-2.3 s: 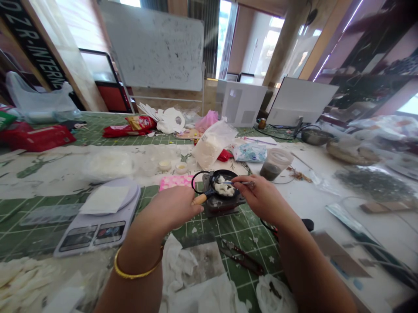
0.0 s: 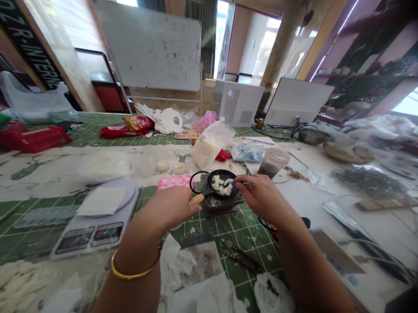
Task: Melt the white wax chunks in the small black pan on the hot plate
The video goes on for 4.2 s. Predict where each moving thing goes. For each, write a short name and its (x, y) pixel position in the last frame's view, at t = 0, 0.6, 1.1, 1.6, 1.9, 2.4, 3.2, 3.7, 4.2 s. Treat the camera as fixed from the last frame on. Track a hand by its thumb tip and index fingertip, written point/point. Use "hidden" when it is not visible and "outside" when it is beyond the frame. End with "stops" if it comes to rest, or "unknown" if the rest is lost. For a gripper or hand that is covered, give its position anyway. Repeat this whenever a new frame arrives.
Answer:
right hand: (239, 186)/(233, 186) (239, 185)/(235, 184) (238, 184)/(234, 183) (237, 185)/(232, 183) (241, 180)/(235, 178) (239, 184)/(234, 184) stops

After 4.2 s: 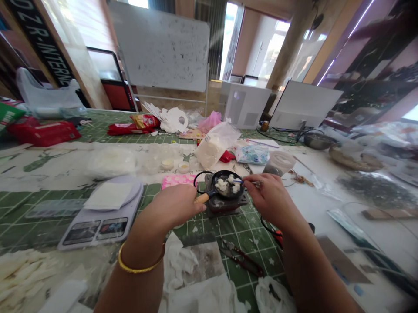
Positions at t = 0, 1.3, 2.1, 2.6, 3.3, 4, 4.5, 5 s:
thin blue-tipped stirring tool: (247, 183) (244, 190) (245, 180) (243, 191) (243, 184) (248, 182) (251, 182) (247, 186)
left hand: (207, 205)/(191, 211) (207, 205)/(192, 211) (208, 205)/(191, 211) (207, 205)/(192, 210) (207, 205)/(191, 210) (274, 251)/(247, 266) (239, 219)/(229, 226) (207, 201)/(193, 209)

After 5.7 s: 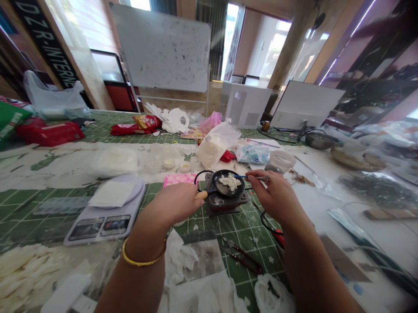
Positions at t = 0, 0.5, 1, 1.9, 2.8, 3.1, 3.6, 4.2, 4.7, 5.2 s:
thin blue-tipped stirring tool: (251, 177) (248, 183) (246, 181) (248, 182) (248, 183) (250, 181) (243, 184) (243, 181) (246, 182) (245, 185)
right hand: (249, 179)/(244, 177) (247, 184)/(242, 185) (247, 181)/(241, 181) (247, 183)/(241, 182) (248, 183)/(243, 185) (250, 182)/(245, 183) (243, 185)/(237, 183) (242, 184)/(235, 181) (247, 182)/(241, 182) (248, 184)/(243, 186)

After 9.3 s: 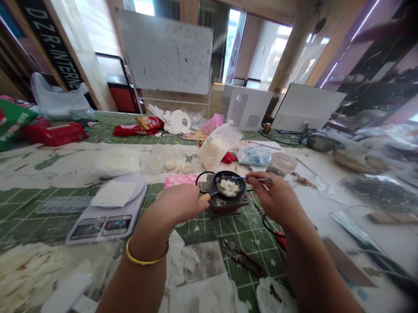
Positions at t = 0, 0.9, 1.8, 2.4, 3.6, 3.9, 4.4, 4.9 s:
thin blue-tipped stirring tool: (251, 179) (243, 185) (240, 184) (239, 187) (244, 182) (246, 181) (249, 185) (248, 180)
right hand: (250, 181)/(244, 180) (245, 184)/(239, 182) (245, 185)/(239, 185) (245, 189)/(238, 188) (248, 183)/(242, 181) (248, 182)/(243, 181) (248, 186)/(242, 187) (248, 181)/(243, 180)

